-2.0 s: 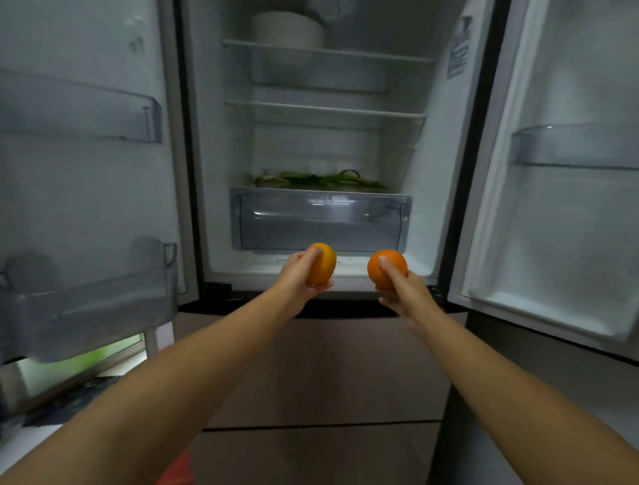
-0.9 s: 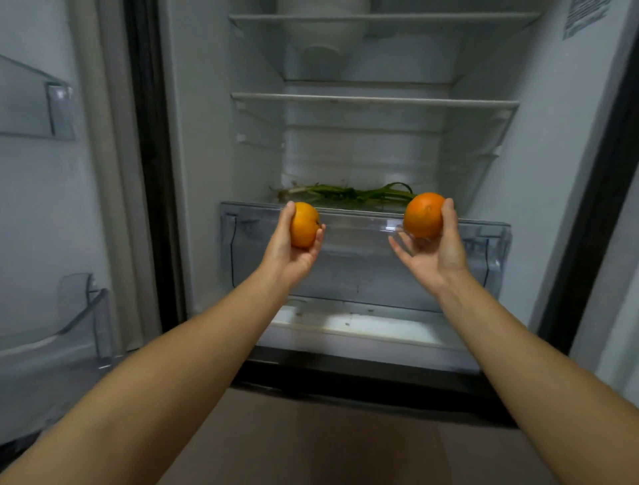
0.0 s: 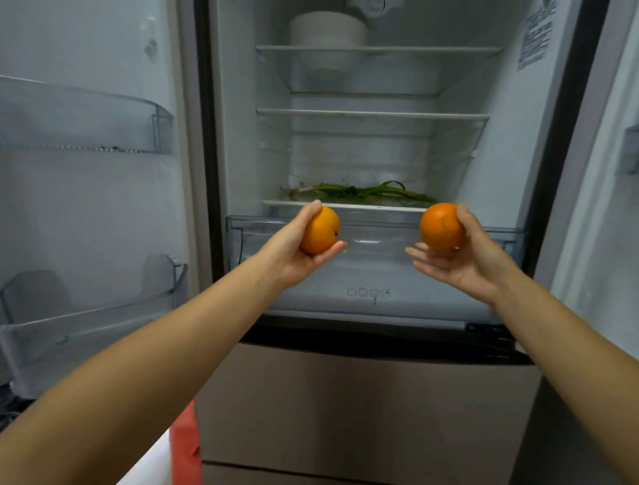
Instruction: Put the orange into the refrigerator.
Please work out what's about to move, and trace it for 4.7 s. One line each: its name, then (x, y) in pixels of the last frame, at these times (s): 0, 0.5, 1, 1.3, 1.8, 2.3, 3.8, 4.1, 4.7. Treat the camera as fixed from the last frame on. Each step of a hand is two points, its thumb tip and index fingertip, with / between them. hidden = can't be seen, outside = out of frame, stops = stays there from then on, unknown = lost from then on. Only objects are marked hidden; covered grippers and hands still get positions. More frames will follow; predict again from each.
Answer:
yellowish orange: (321, 230) (350, 171) (339, 254) (339, 255) (335, 250) (335, 250) hidden hidden hidden
orange: (442, 227) (402, 188) (361, 254) (360, 251) (362, 251) (362, 251) hidden hidden hidden
left hand: (324, 202)/(322, 212) (370, 171)/(354, 160) (348, 260)/(344, 248) (347, 261)/(344, 248) (332, 210)/(327, 211) (253, 205)/(251, 207) unknown
right hand: (452, 206)/(423, 229) (396, 200)/(396, 185) (359, 261)/(359, 257) (355, 259)/(351, 246) (348, 211)/(354, 213) (309, 214)/(309, 215) unknown

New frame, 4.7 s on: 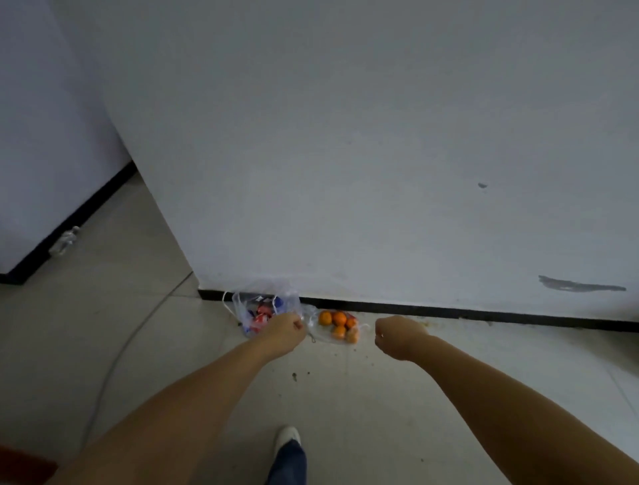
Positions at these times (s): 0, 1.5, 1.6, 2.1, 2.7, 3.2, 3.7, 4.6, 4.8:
yellowish orange: (326, 318) (329, 319) (328, 319) (327, 310) (356, 296) outside hidden hidden hidden
orange: (339, 318) (337, 317) (337, 316) (345, 312) (394, 315) outside hidden hidden hidden
left hand: (303, 328)/(302, 334) (325, 325)/(331, 312) (326, 324)/(331, 311) (328, 316)/(331, 301) (354, 309)/(366, 283) outside unknown
right hand: (379, 334)/(381, 335) (336, 324)/(337, 311) (334, 321)/(336, 310) (340, 316)/(347, 303) (381, 317)/(403, 306) outside unknown

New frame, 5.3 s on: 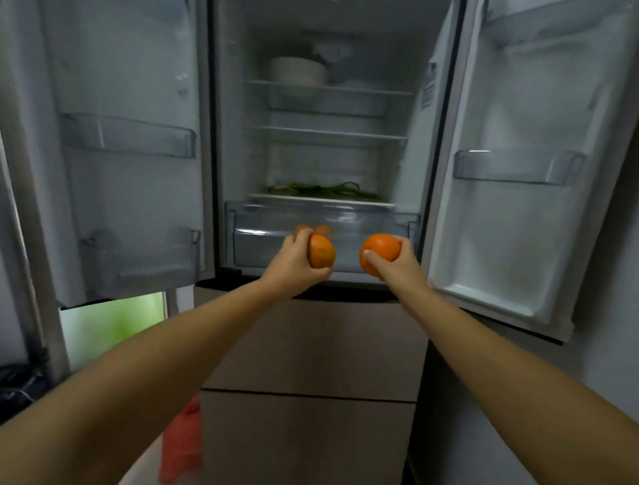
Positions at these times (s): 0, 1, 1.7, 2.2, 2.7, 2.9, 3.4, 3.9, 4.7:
yellowish orange: (319, 252) (343, 233) (342, 237) (342, 237) (342, 237) (342, 237) hidden hidden hidden
orange: (380, 254) (364, 231) (364, 242) (364, 242) (364, 242) hidden hidden hidden hidden
left hand: (332, 269)/(315, 232) (340, 238)/(348, 228) (339, 234)/(342, 225) (308, 189)/(311, 191) (244, 262)/(243, 260) (178, 407)/(176, 398) unknown
right hand: (365, 252)/(387, 237) (359, 237)/(358, 230) (354, 233)/(357, 230) (339, 192)/(337, 196) (280, 254)/(274, 252) (218, 380)/(207, 379) unknown

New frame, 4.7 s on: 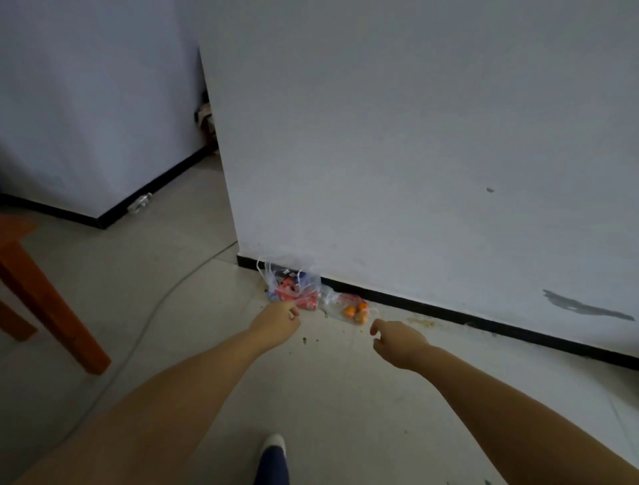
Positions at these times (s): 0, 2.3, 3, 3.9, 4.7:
orange: (349, 312) (349, 298) (366, 247) (476, 239) hidden
orange: (361, 306) (361, 300) (387, 256) (506, 298) hidden
left hand: (294, 318)/(296, 316) (354, 305)/(358, 305) (368, 254)/(372, 244) (475, 261)/(498, 248) unknown
right hand: (374, 336)/(372, 328) (357, 303)/(362, 294) (383, 258)/(390, 251) (493, 303)/(534, 296) unknown

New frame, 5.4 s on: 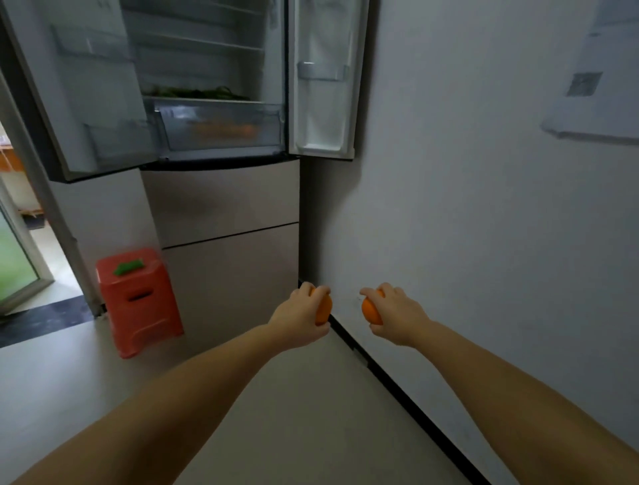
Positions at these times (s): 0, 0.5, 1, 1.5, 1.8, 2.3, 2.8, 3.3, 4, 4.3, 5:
orange: (321, 307) (273, 184) (223, 94) (219, 104) (215, 125) (214, 130) (214, 130) hidden hidden hidden hidden
orange: (372, 309) (304, 185) (242, 102) (231, 105) (226, 124) (230, 130) (230, 130) hidden hidden hidden hidden
left hand: (329, 321)/(329, 287) (278, 201)/(272, 181) (227, 109)/(220, 84) (220, 120)/(222, 109) (211, 136)/(217, 133) (220, 136)/(217, 134) (212, 88)/(208, 85) (207, 117)/(202, 115) (145, 372)/(133, 380) outside unknown
right hand: (370, 322)/(362, 286) (303, 200)/(297, 177) (240, 114)/(238, 94) (233, 117)/(227, 110) (228, 135)/(223, 133) (223, 129)/(216, 125) (224, 93)/(223, 94) (233, 119)/(232, 121) (174, 322)/(169, 329) outside outside

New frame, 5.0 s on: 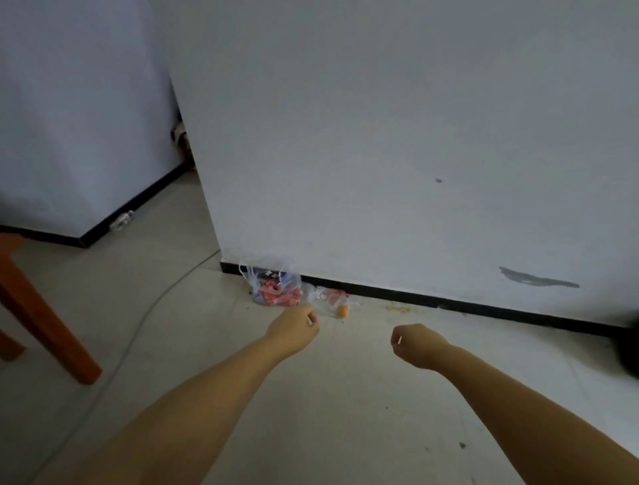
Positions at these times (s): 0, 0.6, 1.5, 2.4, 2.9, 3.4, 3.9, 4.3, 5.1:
yellowish orange: (342, 311) (342, 311) (342, 311) (340, 300) (339, 255) (359, 214) (456, 312) outside hidden
left hand: (313, 323)/(313, 327) (299, 239)/(296, 239) (338, 292)/(338, 295) (343, 304)/(342, 301) (344, 256)/(341, 254) (362, 214)/(363, 211) (449, 319)/(469, 318) outside unknown
right hand: (393, 343)/(393, 343) (353, 257)/(354, 261) (349, 301)/(346, 293) (352, 319)/(349, 313) (360, 268)/(359, 266) (383, 235)/(388, 235) (461, 362)/(478, 381) outside unknown

